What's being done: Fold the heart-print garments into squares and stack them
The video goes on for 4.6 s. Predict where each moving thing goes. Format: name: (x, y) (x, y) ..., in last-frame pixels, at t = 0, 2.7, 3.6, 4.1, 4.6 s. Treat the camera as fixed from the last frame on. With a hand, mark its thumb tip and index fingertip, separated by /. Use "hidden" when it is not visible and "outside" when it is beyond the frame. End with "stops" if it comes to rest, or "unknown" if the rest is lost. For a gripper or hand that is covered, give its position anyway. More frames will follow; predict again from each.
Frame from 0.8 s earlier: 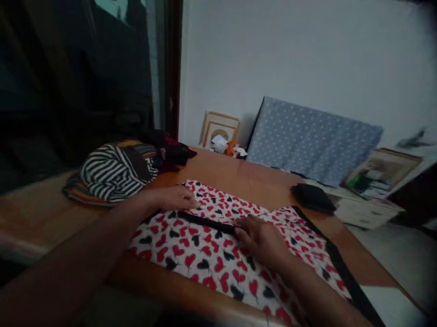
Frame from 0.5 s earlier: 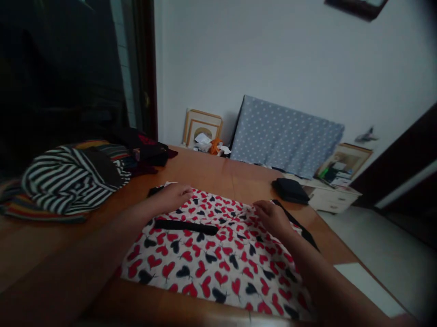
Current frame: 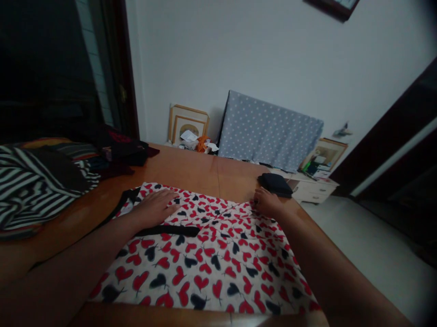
heart-print garment with black trim: (199, 245) (210, 247) (202, 268) (205, 272) (197, 270)
left hand: (180, 207)/(179, 197) (146, 189)/(147, 187) (71, 273)/(89, 258) (78, 289)/(82, 281) (112, 218)/(106, 224)

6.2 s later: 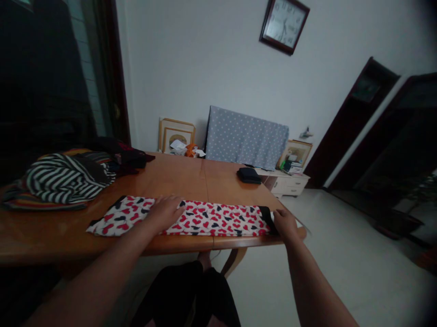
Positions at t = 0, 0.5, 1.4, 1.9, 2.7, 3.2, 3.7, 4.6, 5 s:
heart-print garment with black trim: (198, 218) (187, 216) (188, 216) (191, 215) (187, 215) (184, 218) (188, 218) (191, 219) (191, 221)
left hand: (185, 207)/(185, 200) (265, 231)/(266, 220) (274, 232)/(272, 223) (260, 209)/(259, 208) (231, 213)/(229, 206) (230, 221)/(225, 207) (173, 205)/(170, 195) (179, 211)/(177, 200) (192, 219)/(188, 207)

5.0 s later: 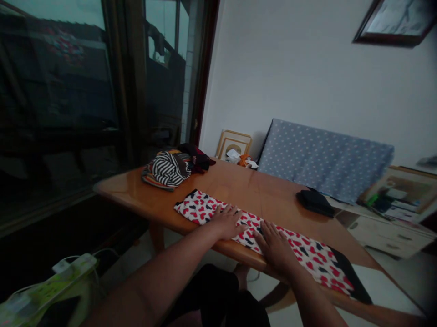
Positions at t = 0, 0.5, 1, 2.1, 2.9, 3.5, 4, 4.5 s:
left hand: (248, 228)/(243, 214) (212, 206)/(205, 196) (211, 205)/(207, 195) (230, 220)/(226, 205) unknown

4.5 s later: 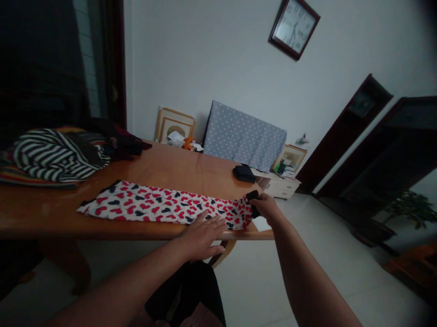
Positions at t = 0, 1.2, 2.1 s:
heart-print garment with black trim: (181, 205) (166, 207) (169, 206)
left hand: (224, 251)/(230, 229) (188, 222)/(186, 228) (188, 211)/(188, 218)
right hand: (251, 203)/(252, 203) (220, 196)/(219, 203) (242, 198)/(237, 196)

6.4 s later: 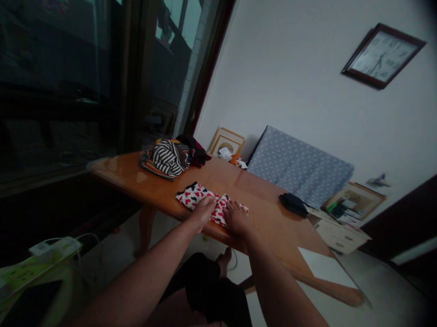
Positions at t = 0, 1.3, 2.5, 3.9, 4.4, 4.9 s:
heart-print garment with black trim: (215, 206) (214, 205) (210, 205) (233, 218) (233, 212) (237, 214)
right hand: (226, 211)/(225, 204) (254, 217)/(248, 216) (229, 210)/(228, 202) (258, 205)/(248, 207) (245, 210)/(246, 204) (257, 215)/(256, 218)

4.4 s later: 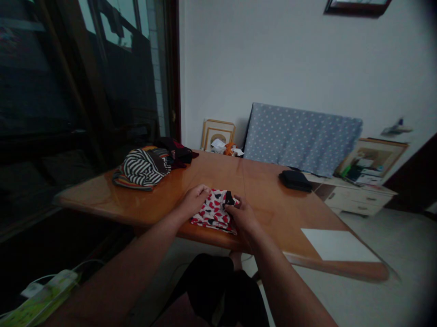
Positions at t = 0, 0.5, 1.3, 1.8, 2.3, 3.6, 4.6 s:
left hand: (211, 192)/(211, 196) (209, 203)/(215, 201) (196, 221)/(199, 222) (196, 222)/(199, 222) (195, 224)/(199, 224) (235, 216)/(235, 202) (234, 228)/(234, 206)
right hand: (226, 205)/(229, 197) (240, 207)/(240, 211) (231, 215)/(235, 225) (228, 217)/(232, 228) unknown

